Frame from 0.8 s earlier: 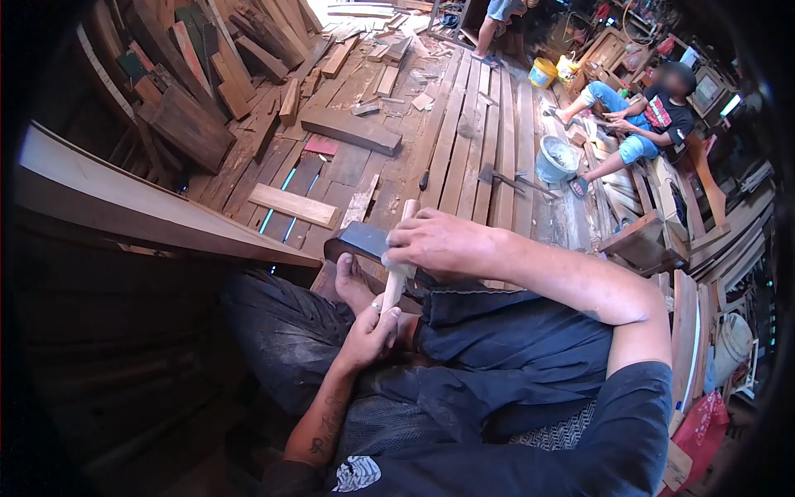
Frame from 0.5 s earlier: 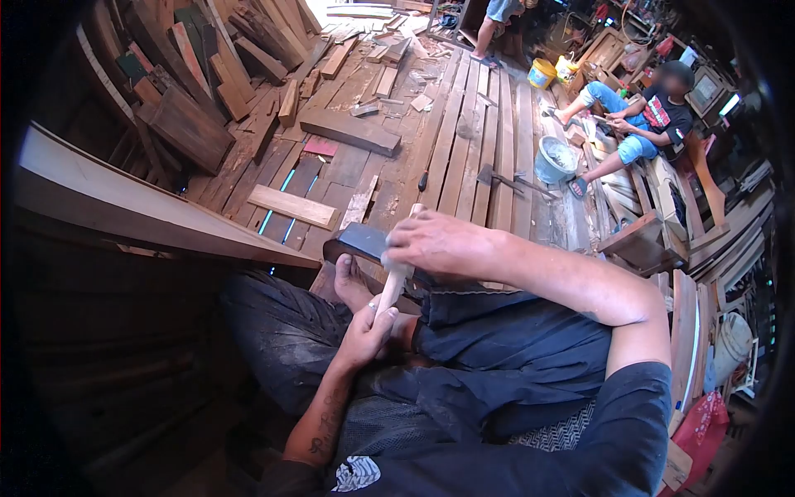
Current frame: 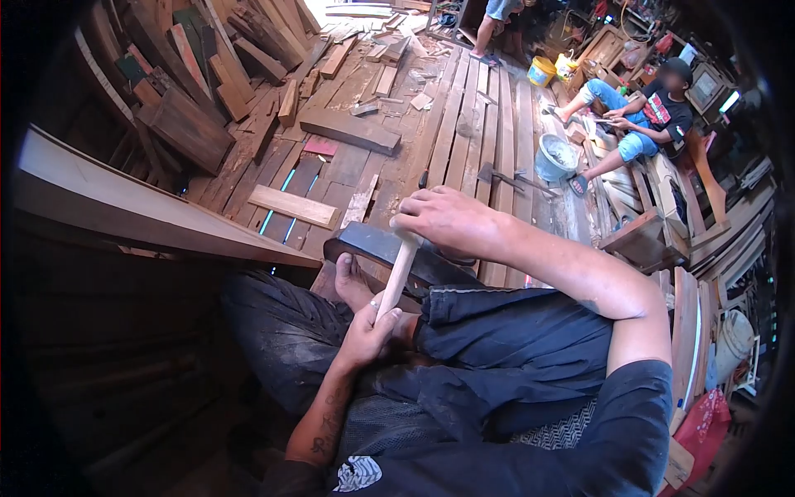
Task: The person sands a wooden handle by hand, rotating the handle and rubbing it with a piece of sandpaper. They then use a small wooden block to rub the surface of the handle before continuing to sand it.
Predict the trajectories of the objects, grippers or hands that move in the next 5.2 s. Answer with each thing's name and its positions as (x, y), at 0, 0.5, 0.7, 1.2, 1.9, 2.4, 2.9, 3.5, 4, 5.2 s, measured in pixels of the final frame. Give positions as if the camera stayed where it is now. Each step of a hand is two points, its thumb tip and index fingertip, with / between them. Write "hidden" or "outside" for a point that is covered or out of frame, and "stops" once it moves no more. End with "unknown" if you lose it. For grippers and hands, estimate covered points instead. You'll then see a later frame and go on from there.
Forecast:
piece of sandpaper: (407, 232) (399, 253) (401, 239) (406, 228) (403, 265) (410, 238) (413, 230) (417, 218) (406, 236) (414, 234)
right hand: (428, 234)/(403, 225) (422, 245)/(397, 240) (418, 234)/(395, 230) (429, 227)/(395, 221) (427, 248)/(390, 249) (432, 237)/(399, 232) (437, 237)/(401, 227) (422, 229)/(417, 210) (423, 239)/(406, 226) (438, 232)/(397, 233)

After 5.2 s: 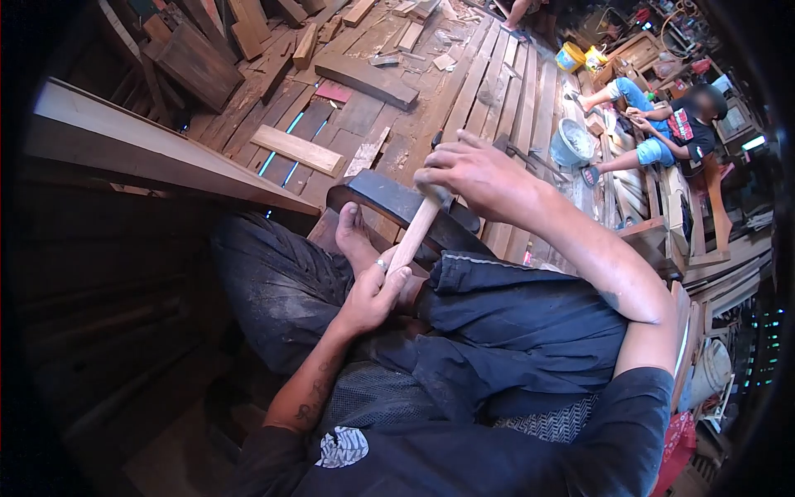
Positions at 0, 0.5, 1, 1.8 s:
piece of sandpaper: (435, 191) (423, 219) (421, 229) (430, 186)
right hand: (460, 194)/(416, 188) (451, 208)/(415, 204) (455, 216)/(420, 217) (468, 191)/(431, 193)

